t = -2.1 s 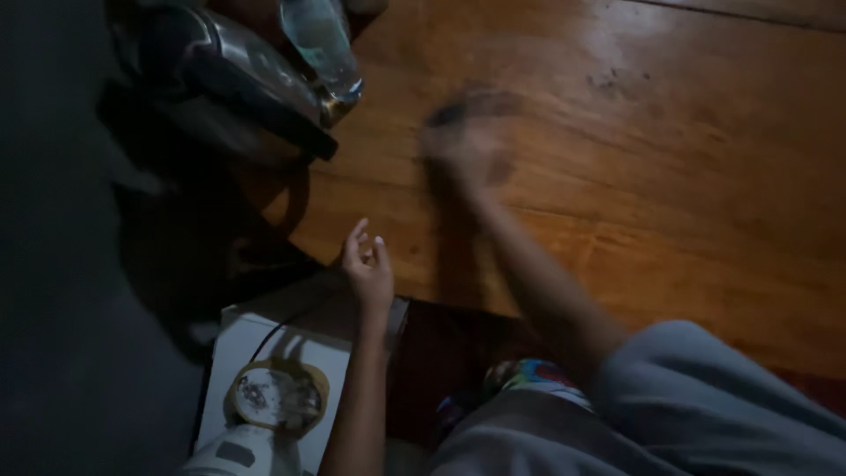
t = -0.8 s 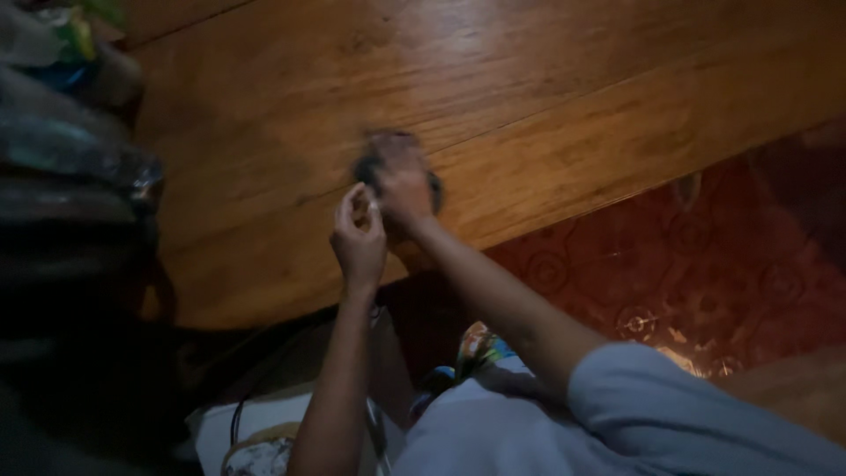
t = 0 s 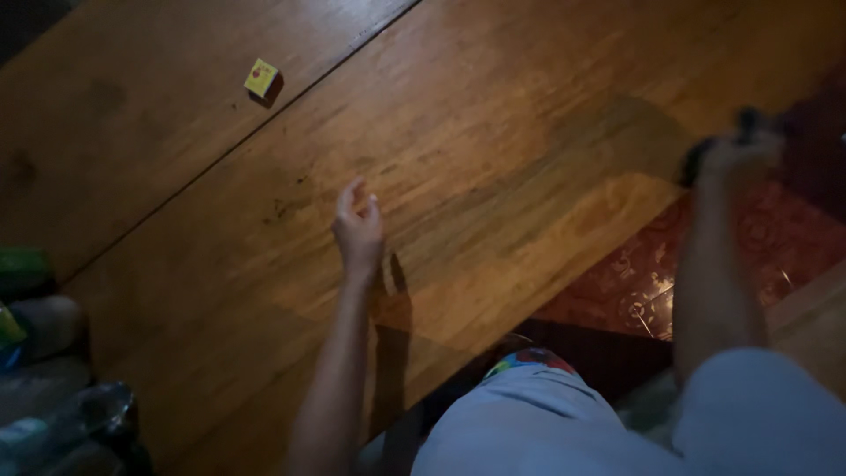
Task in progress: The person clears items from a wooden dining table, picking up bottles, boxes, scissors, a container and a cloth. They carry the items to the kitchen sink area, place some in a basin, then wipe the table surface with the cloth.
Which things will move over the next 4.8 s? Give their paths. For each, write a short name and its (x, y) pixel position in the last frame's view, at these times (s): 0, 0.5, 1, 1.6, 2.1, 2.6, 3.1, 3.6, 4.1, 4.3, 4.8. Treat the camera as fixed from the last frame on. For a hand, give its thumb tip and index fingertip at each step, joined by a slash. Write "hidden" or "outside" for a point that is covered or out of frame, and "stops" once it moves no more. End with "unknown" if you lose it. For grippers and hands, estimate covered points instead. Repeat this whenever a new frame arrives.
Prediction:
dark cloth: (724, 148) (418, 173) (269, 228) (248, 92) outside (512, 2) (470, 34) outside outside outside (683, 124)
small yellow matchbox: (262, 79) (260, 87) (255, 97) (210, 154) (365, 101) (411, 81) (460, 80) (523, 38) (565, 17) (578, 25) (557, 131)
left hand: (371, 198)/(362, 182) (272, 96)/(217, 60) (270, 106)/(242, 79) (233, 163)/(202, 143) (375, 119)/(352, 90) (412, 103)/(393, 77) (453, 102)/(441, 71) (504, 70)/(492, 45) (536, 57)/(530, 24) (548, 63)/(544, 28) (536, 148)/(533, 118)
right hand: (731, 115)/(765, 98) (395, 201)/(364, 172) (210, 265)/(194, 235) (208, 93)/(184, 61) outside (486, 6)/outside (429, 47)/(423, 16) outside outside outside (660, 124)/(683, 106)

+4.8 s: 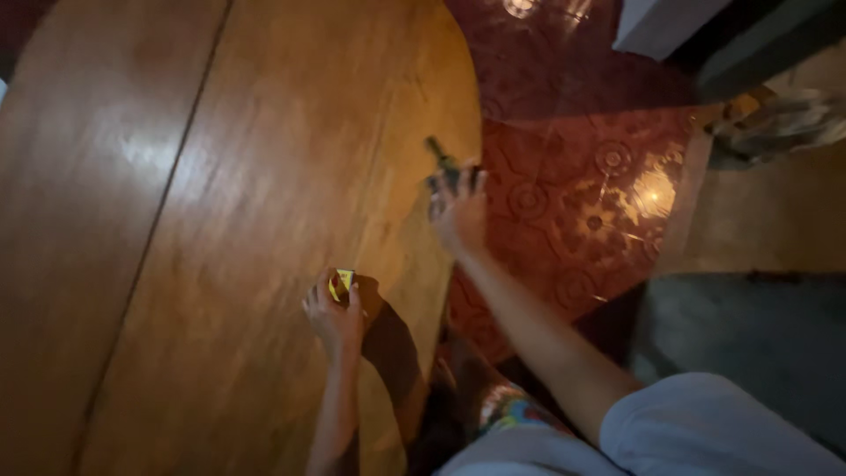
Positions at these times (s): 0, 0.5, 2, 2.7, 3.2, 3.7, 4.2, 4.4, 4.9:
dark cloth: (452, 182) (406, 313) outside (478, 297) (731, 195) (805, 169) outside outside outside
small yellow matchbox: (342, 284) (343, 352) hidden hidden hidden hidden hidden hidden hidden
left hand: (353, 286)/(330, 269) (354, 352)/(324, 344) outside (394, 371)/(373, 357) (545, 240)/(536, 219) (679, 117)/(683, 98) outside outside outside
right hand: (435, 195)/(441, 169) (388, 349)/(375, 324) outside (484, 308)/(460, 294) (737, 174)/(749, 167) outside outside outside outside

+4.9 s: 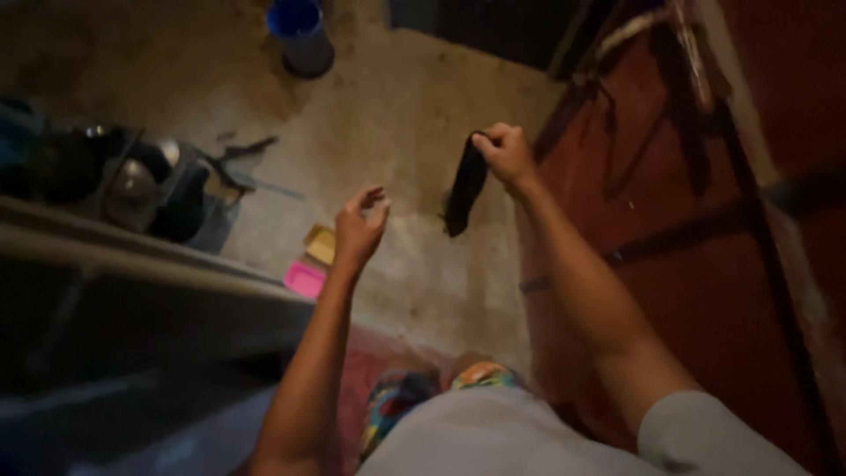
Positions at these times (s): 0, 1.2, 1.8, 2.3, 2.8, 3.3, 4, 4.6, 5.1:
dark cloth: (465, 185) outside outside outside outside outside stops
left hand: (387, 200)/(381, 186) outside outside outside outside outside outside outside outside
right hand: (468, 133)/(473, 134) outside outside outside outside outside outside outside outside

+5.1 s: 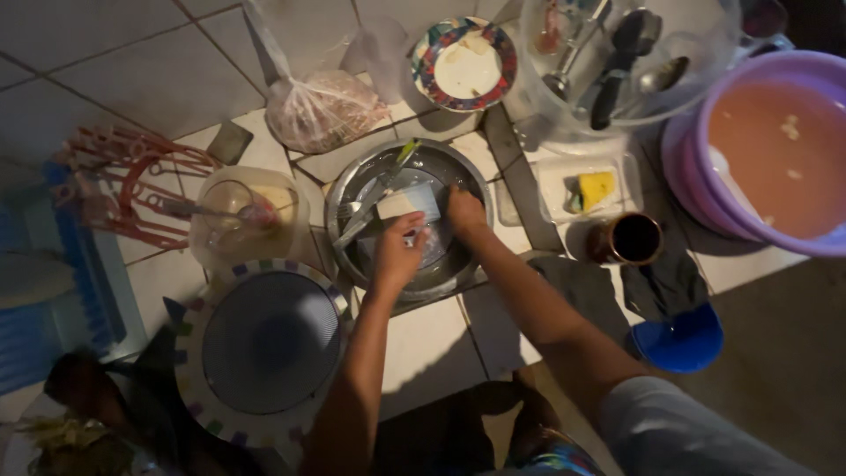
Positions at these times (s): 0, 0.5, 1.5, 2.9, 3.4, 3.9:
left hand: (430, 222)/(426, 205) (481, 173)/(481, 164) outside outside outside outside
right hand: (449, 190)/(449, 183) (476, 129)/(487, 155) outside outside outside outside

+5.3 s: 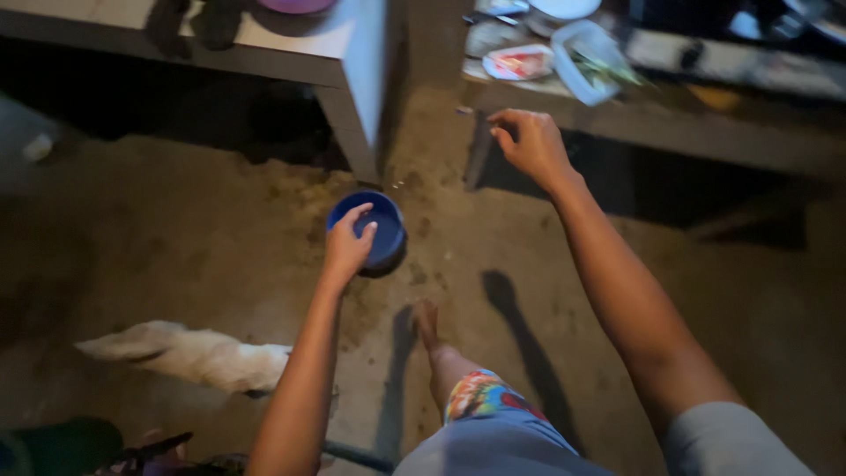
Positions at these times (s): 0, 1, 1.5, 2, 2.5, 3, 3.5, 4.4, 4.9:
dark cloth: (168, 26) (168, 26) (169, 11) (124, 6) (419, 148) (651, 447) outside outside outside
left hand: (379, 215)/(373, 193) (239, 66)/(234, 74) (183, 42)/(167, 33) (138, 2)/outside (403, 153)/(405, 144) (662, 427)/(667, 418) outside outside outside
right hand: (493, 132)/(491, 121) (365, 126)/(368, 122) (381, 145)/(383, 137) (382, 144)/(386, 139) (498, 211)/(503, 199) outside/(719, 475) outside outside unknown

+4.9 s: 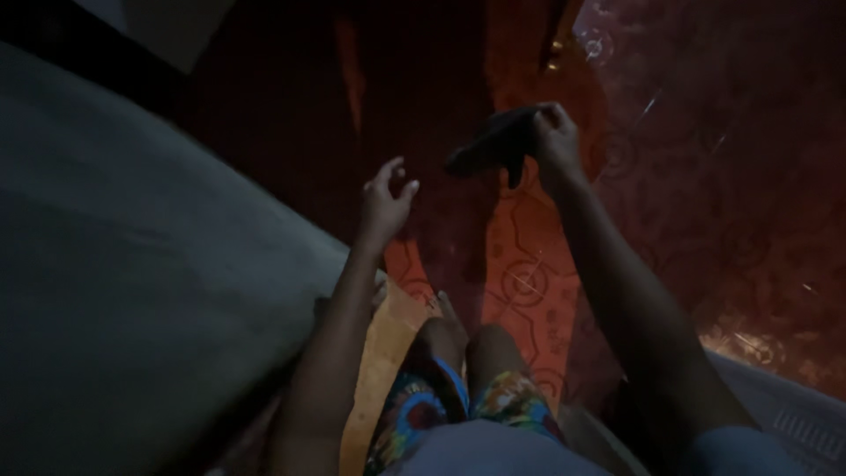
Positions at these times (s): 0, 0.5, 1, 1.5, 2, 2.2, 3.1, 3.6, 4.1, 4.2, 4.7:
dark cloth: (500, 143) outside outside outside outside outside outside outside outside outside outside
left hand: (417, 180)/(401, 154) (414, 38)/(400, 13) outside outside outside outside outside outside outside outside outside
right hand: (533, 100)/(523, 97) outside outside outside outside outside outside outside outside outside outside

